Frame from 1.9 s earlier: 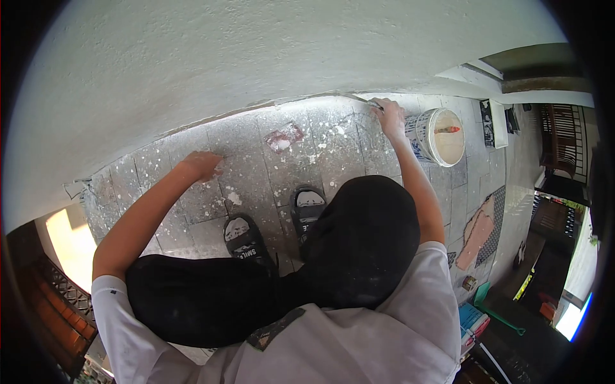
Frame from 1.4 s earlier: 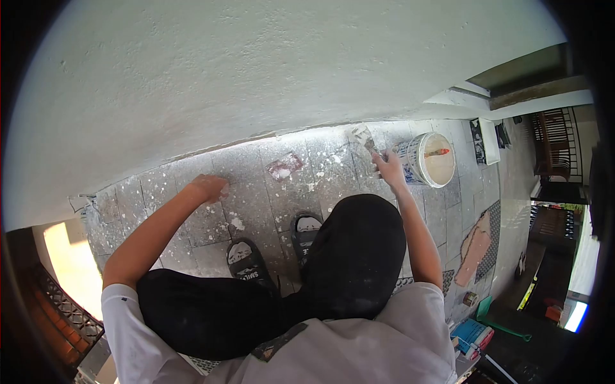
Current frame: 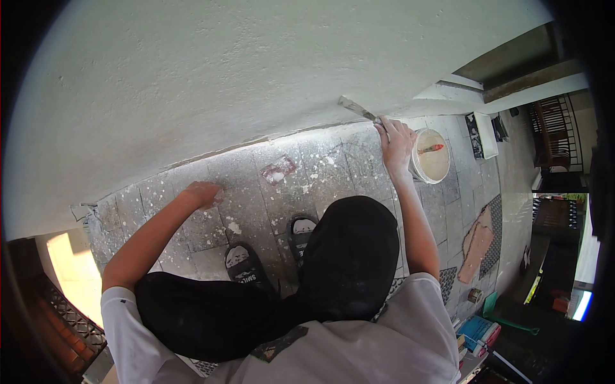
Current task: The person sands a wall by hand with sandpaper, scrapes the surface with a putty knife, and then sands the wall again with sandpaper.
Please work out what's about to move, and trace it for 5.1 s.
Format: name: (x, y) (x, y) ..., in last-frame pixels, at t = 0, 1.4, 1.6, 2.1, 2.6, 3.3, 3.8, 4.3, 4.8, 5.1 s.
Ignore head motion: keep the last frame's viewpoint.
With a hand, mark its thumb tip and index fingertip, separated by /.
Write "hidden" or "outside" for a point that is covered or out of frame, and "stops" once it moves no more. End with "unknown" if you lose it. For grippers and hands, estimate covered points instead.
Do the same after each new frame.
metal putty knife with dark handle: (363, 113) (394, 112) (417, 107) (414, 101) (415, 111) (369, 136) (366, 127) (333, 121) (287, 125) (275, 109)
right hand: (378, 126)/(381, 116) (403, 127)/(407, 117) (425, 121)/(429, 111) (419, 113)/(422, 103) (423, 118)/(425, 108) (377, 144)/(382, 136) (369, 143)/(375, 138) (356, 133)/(362, 121) (330, 134)/(337, 120) (318, 120)/(325, 107)

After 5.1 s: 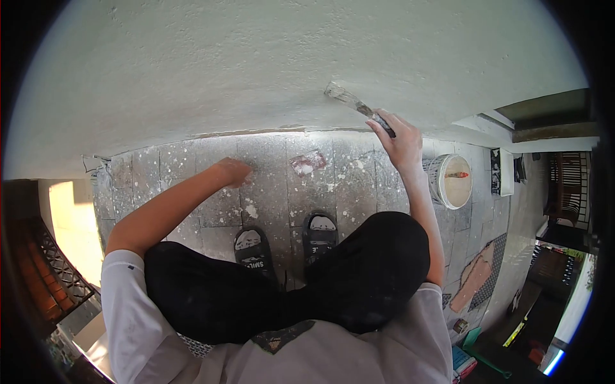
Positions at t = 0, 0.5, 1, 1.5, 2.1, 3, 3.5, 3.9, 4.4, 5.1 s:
metal putty knife with dark handle: (359, 108) (334, 103) (310, 103) (430, 145) (377, 159) (402, 195) stops
dusty reddish piece of sandpaper: (308, 162) (308, 162) (308, 162) (308, 162) (308, 162) (338, 145) (392, 103) (379, 100) (379, 104) (402, 105)
left hand: (249, 184)/(244, 177) (247, 182)/(242, 176) (249, 184)/(244, 175) (240, 186)/(236, 179) (241, 185)/(237, 176) (233, 190)/(229, 181) stops
right hand: (371, 125)/(379, 114) (350, 120)/(355, 105) (325, 119)/(332, 106) (432, 162)/(438, 153) (385, 168)/(388, 158) (342, 154)/(345, 153) (379, 97)/(403, 89) (358, 104)/(372, 89) (360, 102)/(373, 89) (383, 103)/(402, 87)

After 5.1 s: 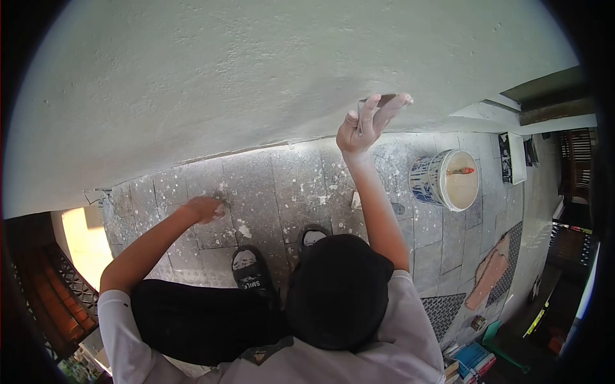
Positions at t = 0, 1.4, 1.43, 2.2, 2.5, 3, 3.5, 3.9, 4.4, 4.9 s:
dusty reddish piece of sandpaper: (377, 108) (351, 116) (352, 117) outside (377, 105) hidden hidden hidden hidden hidden
left hand: (223, 216)/(218, 209) (212, 221)/(209, 213) (214, 218)/(212, 211) (228, 216)/(232, 208) (239, 207)/(244, 197) unknown
right hand: (348, 113)/(367, 89) (323, 116)/(344, 99) (324, 113)/(348, 95) outside (349, 105)/(356, 80) unknown

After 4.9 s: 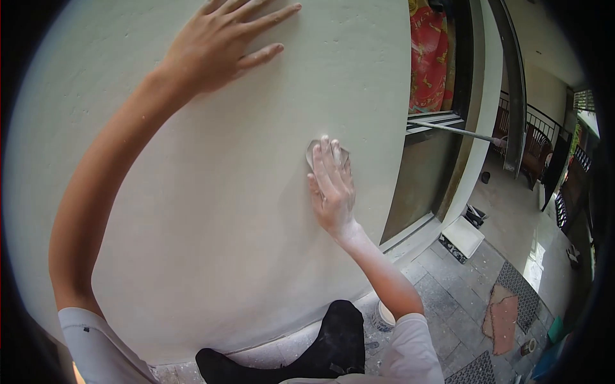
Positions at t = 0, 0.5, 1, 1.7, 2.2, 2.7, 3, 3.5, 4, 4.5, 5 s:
dusty reddish piece of sandpaper: (328, 160) (316, 126) (306, 122) (310, 104) (321, 90) (361, 285) (353, 304) (346, 185) (365, 289) (383, 383) (385, 374)
right hand: (309, 173)/(316, 145) (311, 136)/(316, 109) (313, 124)/(314, 97) (312, 109)/(316, 83) (309, 100)/(313, 66) (355, 290)/(357, 276) (350, 306)/(351, 298) (326, 191)/(336, 168) (357, 292)/(362, 278) (383, 380)/(386, 382) (342, 335)/(338, 326)

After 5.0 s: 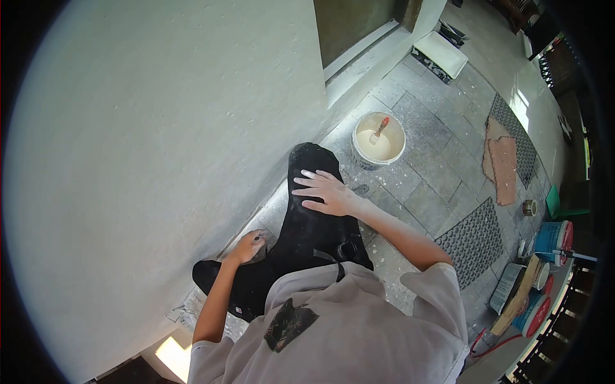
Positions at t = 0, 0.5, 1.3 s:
left hand: (264, 239)/(263, 233) (255, 253)/(256, 246) (247, 253)/(249, 248)
right hand: (306, 203)/(298, 190) (343, 158)/(347, 151) (370, 123)/(378, 129)

